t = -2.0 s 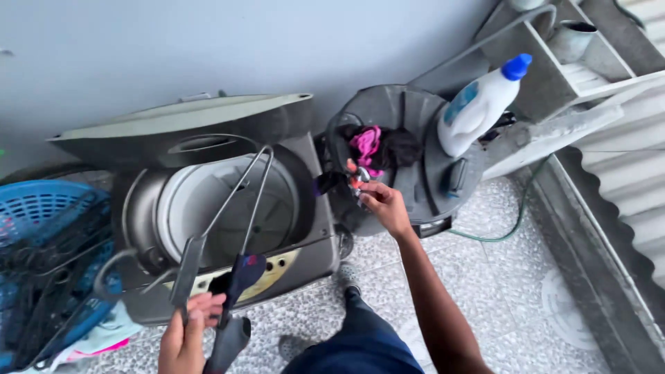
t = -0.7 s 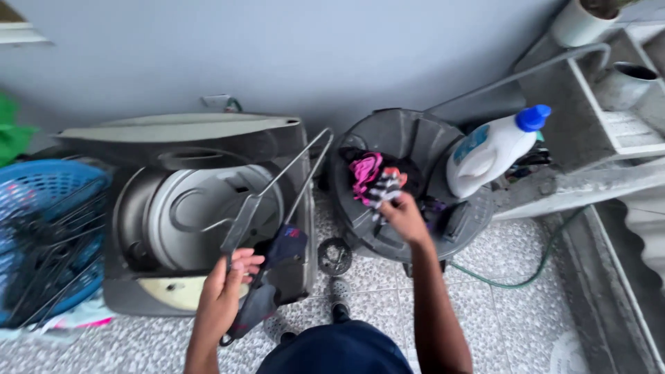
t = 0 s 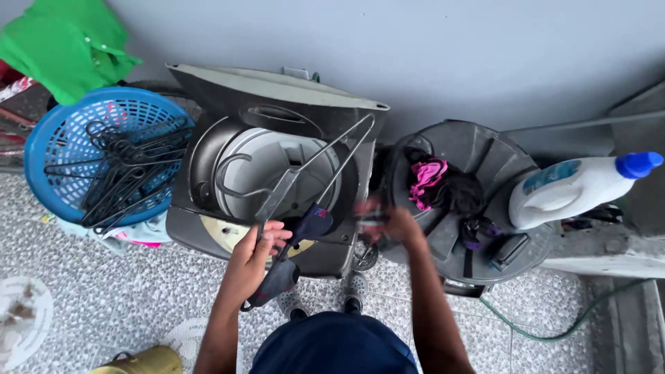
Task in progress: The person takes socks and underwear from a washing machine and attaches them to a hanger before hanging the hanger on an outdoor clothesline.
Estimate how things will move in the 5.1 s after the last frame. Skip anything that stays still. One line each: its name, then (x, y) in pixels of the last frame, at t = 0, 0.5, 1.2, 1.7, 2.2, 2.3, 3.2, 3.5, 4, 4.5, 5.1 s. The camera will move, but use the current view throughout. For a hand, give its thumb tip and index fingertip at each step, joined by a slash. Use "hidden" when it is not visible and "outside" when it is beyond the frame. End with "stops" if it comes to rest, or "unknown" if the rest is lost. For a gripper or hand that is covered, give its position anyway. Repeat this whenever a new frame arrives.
black plastic hanger: (291, 203) (295, 199) (292, 189) (285, 198) (289, 203) (289, 203) (299, 192) (325, 197) (358, 196) (384, 199) (389, 200)
striped sock with orange toe: (370, 219) (383, 223) (362, 198) (333, 207) (314, 203) (316, 206) (315, 208) (341, 207) (384, 210) (411, 214) (417, 217)
navy sock: (312, 223) (312, 222) (301, 225) (289, 241) (284, 252) (285, 251) (292, 233) (316, 231) (352, 230) (378, 231) (382, 234)
gray sock with red markings: (275, 282) (273, 279) (267, 273) (260, 285) (255, 296) (256, 296) (260, 277) (283, 267) (315, 255) (342, 252) (343, 255)
left hand: (267, 232)/(281, 225) (271, 230)/(285, 225) (270, 222)/(284, 217) (267, 231)/(272, 225) (267, 237)/(270, 228) (268, 237)/(270, 228) (275, 225)/(280, 221) (295, 220)/(304, 217) (328, 216)/(334, 215) (358, 215)/(361, 215) (361, 217)/(364, 217)
right hand: (387, 223)/(381, 216) (387, 223)/(386, 219) (374, 192)/(364, 203) (335, 187)/(326, 189) (311, 189)/(306, 179) (315, 188)/(317, 178) (320, 209)/(314, 201) (346, 212)/(344, 200) (458, 232)/(455, 227) (449, 235)/(456, 225) (451, 232)/(454, 234)

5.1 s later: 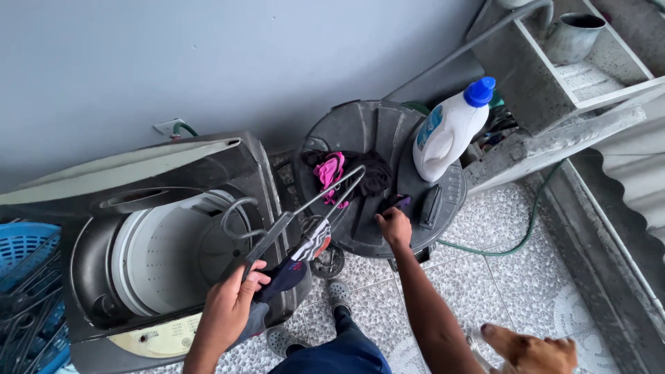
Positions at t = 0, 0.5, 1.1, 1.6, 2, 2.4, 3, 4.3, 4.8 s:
black plastic hanger: (279, 239) (275, 240) (267, 247) (269, 247) (267, 246) (259, 247) (258, 249) (254, 254) (186, 309)
striped sock with orange toe: (314, 240) (308, 243) (299, 248) (297, 255) (293, 258) (291, 258) (288, 259) (287, 255) (222, 292)
black and purple sock: (395, 205) (374, 225) (369, 226) (361, 227) (332, 239) (333, 225) (321, 242) (313, 208) (234, 238)
navy sock: (286, 276) (282, 276) (274, 283) (274, 286) (271, 288) (268, 290) (266, 292) (260, 294) (206, 347)
gray sock with red markings: (253, 321) (249, 323) (241, 331) (238, 335) (235, 341) (234, 341) (233, 344) (229, 343) outside
left hand: (253, 274)/(264, 267) (250, 276)/(262, 268) (242, 283)/(256, 273) (244, 282)/(258, 273) (244, 282)/(257, 272) (237, 283)/(251, 275) (236, 285)/(251, 276) (222, 295)/(237, 284) (159, 366)/(176, 349)
right hand: (378, 216)/(382, 216) (382, 217)/(386, 214) (375, 210)/(377, 212) (375, 207)/(371, 204) (341, 214)/(338, 212) (338, 206)/(334, 204) (319, 219)/(316, 212) (329, 204)/(339, 169) (262, 213)/(259, 182)

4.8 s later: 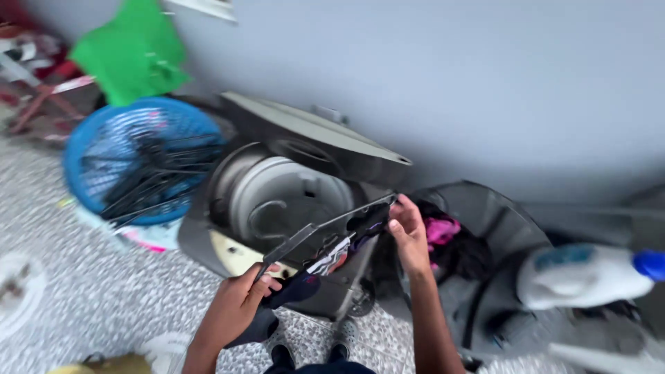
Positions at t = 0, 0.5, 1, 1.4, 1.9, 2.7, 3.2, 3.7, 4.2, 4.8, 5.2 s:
black plastic hanger: (299, 249) (149, 289) outside outside outside outside hidden hidden hidden hidden hidden
striped sock with orange toe: (330, 258) (206, 285) (49, 325) outside outside outside hidden hidden hidden hidden hidden
black and purple sock: (370, 225) (248, 240) (112, 255) outside outside outside outside hidden hidden hidden hidden
navy sock: (294, 289) (176, 328) outside outside outside hidden hidden hidden hidden hidden hidden
gray sock with red markings: (256, 327) outside outside outside outside hidden hidden hidden hidden hidden hidden
left hand: (268, 276)/(278, 272) (104, 341)/(126, 323) outside outside outside unknown
right hand: (393, 222)/(401, 197) (253, 219)/(249, 215) (127, 205)/(113, 222) outside outside outside unknown

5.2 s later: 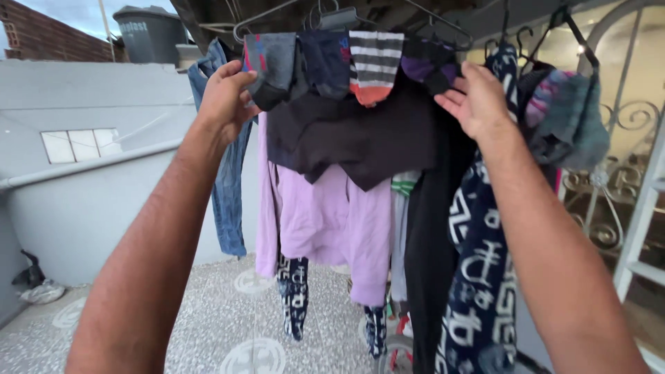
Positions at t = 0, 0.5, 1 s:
left hand: (255, 73)/(245, 63) (258, 257)/(260, 230) outside
right hand: (462, 61)/(462, 62) (484, 244)/(472, 237) outside

